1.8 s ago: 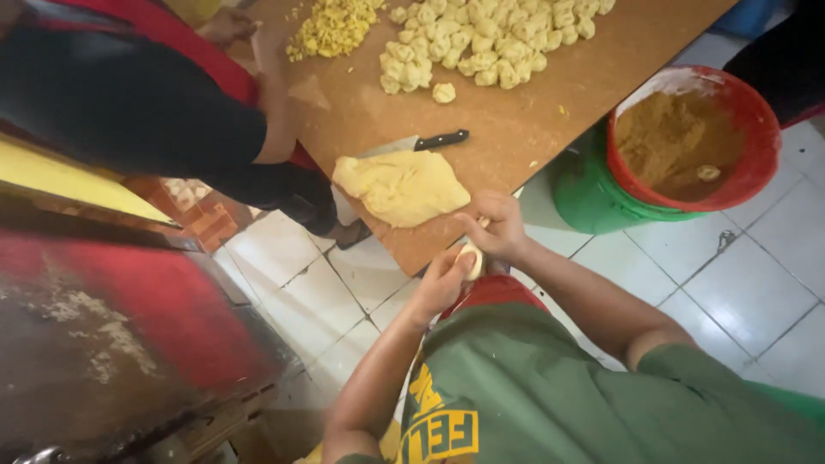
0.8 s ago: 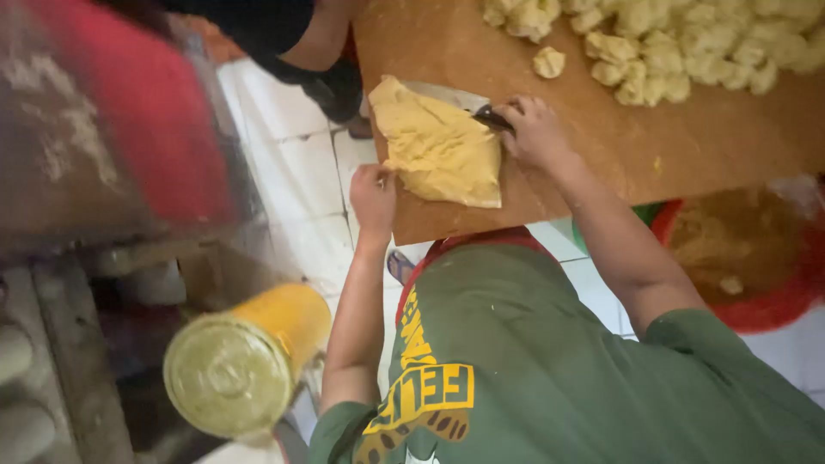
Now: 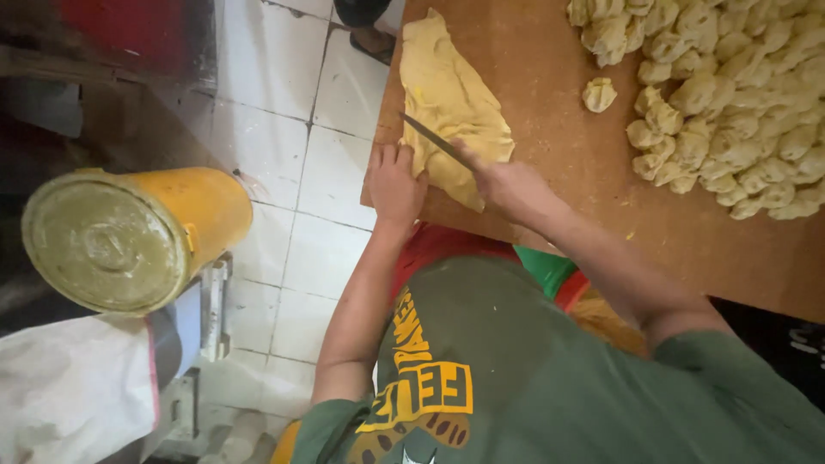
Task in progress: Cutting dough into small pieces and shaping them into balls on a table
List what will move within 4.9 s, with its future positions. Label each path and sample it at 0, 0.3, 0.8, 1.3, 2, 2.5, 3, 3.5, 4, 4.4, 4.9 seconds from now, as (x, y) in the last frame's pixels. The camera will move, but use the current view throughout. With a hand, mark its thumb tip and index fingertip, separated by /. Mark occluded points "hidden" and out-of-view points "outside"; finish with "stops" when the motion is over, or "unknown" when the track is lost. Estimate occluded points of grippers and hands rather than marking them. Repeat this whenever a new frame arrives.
black-handled knife: (451, 151) (396, 128) (549, 250) (466, 116) (532, 184) (681, 200) outside hidden hidden hidden hidden
flat slab of yellow dough: (451, 110) (449, 109) (453, 138) (455, 132) (469, 137) (464, 131) (439, 131) stops
strip of yellow dough: hidden hidden hidden hidden hidden hidden hidden hidden (489, 84) (589, 104) (534, 155)
left hand: (424, 176)/(412, 155) (420, 183)/(410, 173) (427, 193)/(392, 171) (437, 119)/(424, 103) (429, 143)/(412, 137) (434, 137)/(414, 124) (422, 121)/(399, 103) (431, 84)/(444, 25) (475, 85)/(483, 53) (532, 105)/(548, 40) (518, 184)/(550, 142)
right hand: (475, 183)/(463, 155) (453, 153)/(402, 125) (565, 282)/(553, 248) (495, 161)/(474, 121) (553, 237)/(541, 193) (663, 208)/(702, 186) outside outside (490, 118)/(505, 81) (605, 154)/(631, 121) (547, 185)/(568, 187)

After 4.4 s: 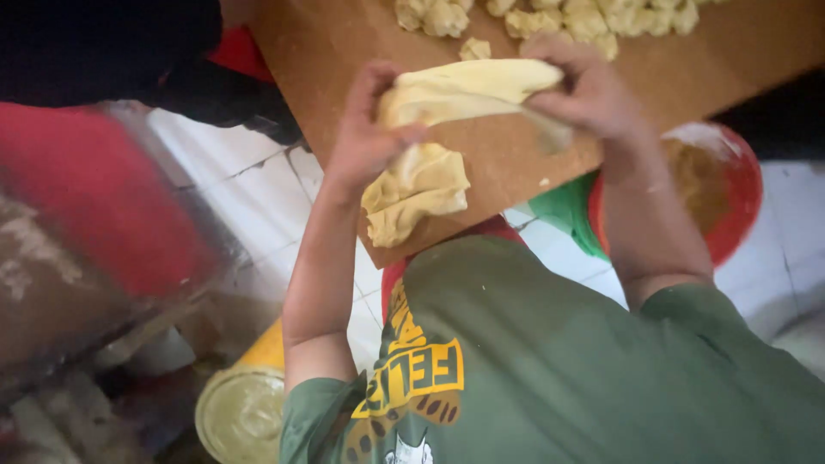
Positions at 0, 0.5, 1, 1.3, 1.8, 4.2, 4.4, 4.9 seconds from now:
strip of yellow dough: (470, 88) (484, 132) (557, 166) (542, 165) (524, 244) (484, 181) (491, 198) (447, 220)
left hand: (429, 128)/(403, 80) (489, 164)/(486, 116) (551, 149)/(554, 150) (537, 140)/(532, 152) (536, 240)/(538, 243) (455, 148)/(464, 160) (492, 201)/(485, 210) (456, 188)/(461, 195)
right hand: (518, 104)/(517, 65) (516, 143)/(534, 129) (584, 139)/(586, 130) (584, 152)/(570, 123) (612, 129)/(644, 122) (501, 147)/(498, 141) (506, 100)/(524, 82) (451, 194)/(471, 209)

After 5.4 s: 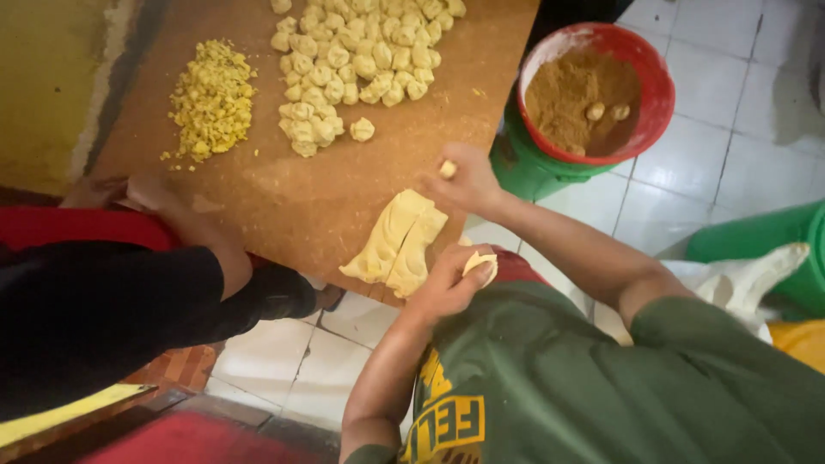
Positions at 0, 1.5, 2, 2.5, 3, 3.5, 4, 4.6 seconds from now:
strip of yellow dough: (480, 267) (457, 215) (482, 274) (459, 200) (443, 150) (465, 178) (491, 211) (498, 165)
left hand: (494, 266)/(497, 272) (440, 203)/(453, 213) (487, 262)/(494, 254) (452, 221)/(438, 192) (437, 180)/(431, 163) unknown
right hand: (432, 185)/(444, 169) (432, 171)/(452, 176) (419, 182)/(433, 176) (449, 228)/(437, 208) (461, 148)/(456, 129) (496, 120)/(505, 121) (498, 151)/(499, 151) (502, 121)/(507, 127)

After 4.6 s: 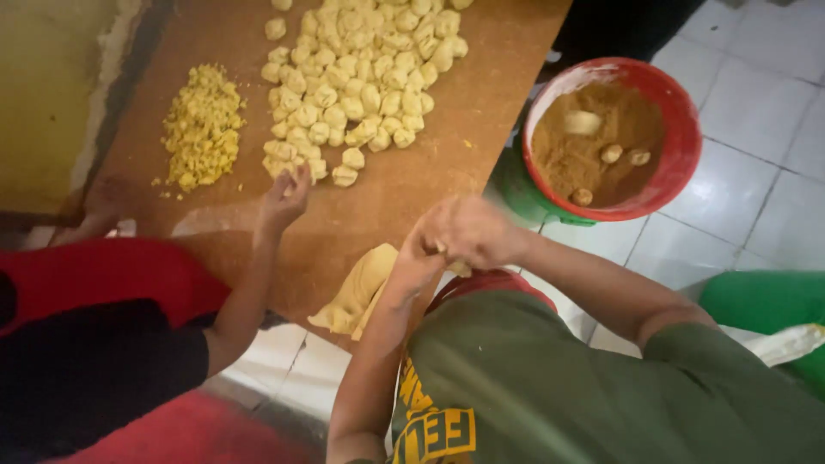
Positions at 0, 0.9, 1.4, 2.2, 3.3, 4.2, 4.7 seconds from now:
flat slab of yellow dough: (357, 294) (357, 294) (357, 294) (357, 294) (357, 294) (320, 268) (335, 255)
strip of yellow dough: (449, 258) (444, 253) (424, 265) (393, 283) hidden hidden hidden
strip of yellow dough: hidden hidden hidden hidden (331, 253) (418, 235) (466, 143)
left hand: (457, 258)/(448, 223) (446, 271)/(454, 247) (426, 284)/(436, 297) (388, 282)/(383, 259) (327, 293)/(300, 268) (362, 245)/(356, 230) (445, 204)/(427, 168)
right hand: (436, 241)/(446, 240) (443, 192)/(451, 176) (408, 291)/(428, 294) (404, 235)/(394, 237) (342, 244)/(330, 212) (434, 260)/(430, 246) (445, 175)/(447, 163)

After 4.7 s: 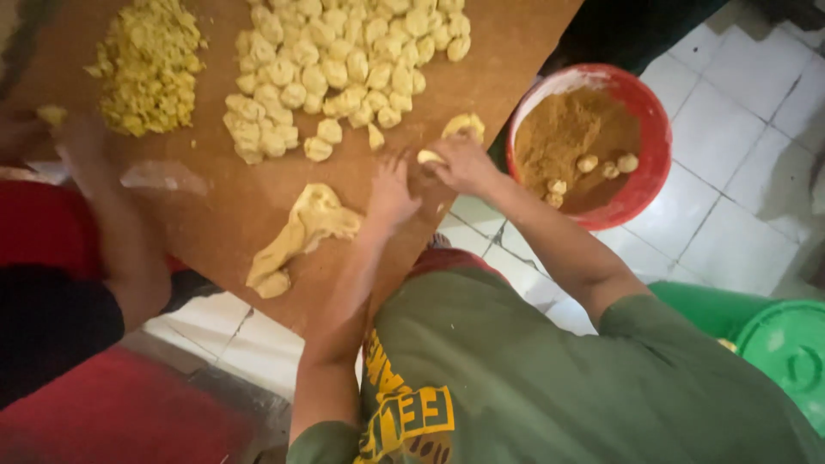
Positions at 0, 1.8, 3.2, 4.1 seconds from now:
strip of yellow dough: (454, 135) (372, 241) (369, 323) (401, 274)
left hand: (421, 194)/(408, 153) (448, 191)/(445, 177) (391, 299)/(383, 260) (399, 243)/(415, 252)
right hand: (428, 166)/(431, 153) (589, 284)/(560, 311) (357, 355)/(356, 340) (402, 265)/(404, 246)

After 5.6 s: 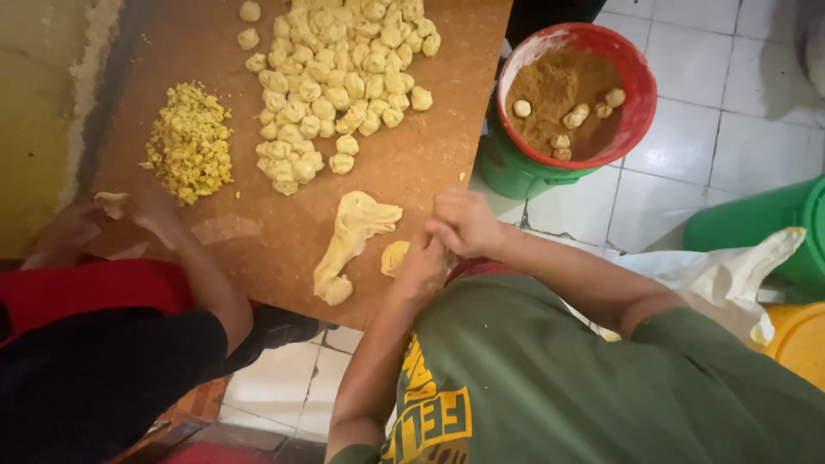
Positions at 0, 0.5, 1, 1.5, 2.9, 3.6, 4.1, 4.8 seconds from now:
strip of yellow dough: (400, 258) (426, 226) (402, 242) (409, 231) hidden (446, 254) (420, 259) (441, 255)
left hand: (435, 225)/(454, 238) (429, 231)/(435, 211) (416, 223)/(427, 232) (423, 249)/(414, 223) (392, 249)/(387, 232) (436, 261)/(446, 244) (397, 233)/(402, 220) (429, 237)/(414, 202)
right hand: (424, 227)/(440, 229) (450, 100)/(450, 76) (396, 212)/(408, 209) (424, 136)/(435, 120) (400, 239)/(415, 227) (396, 175)/(389, 137) (398, 226)/(398, 217) (421, 232)/(429, 228)

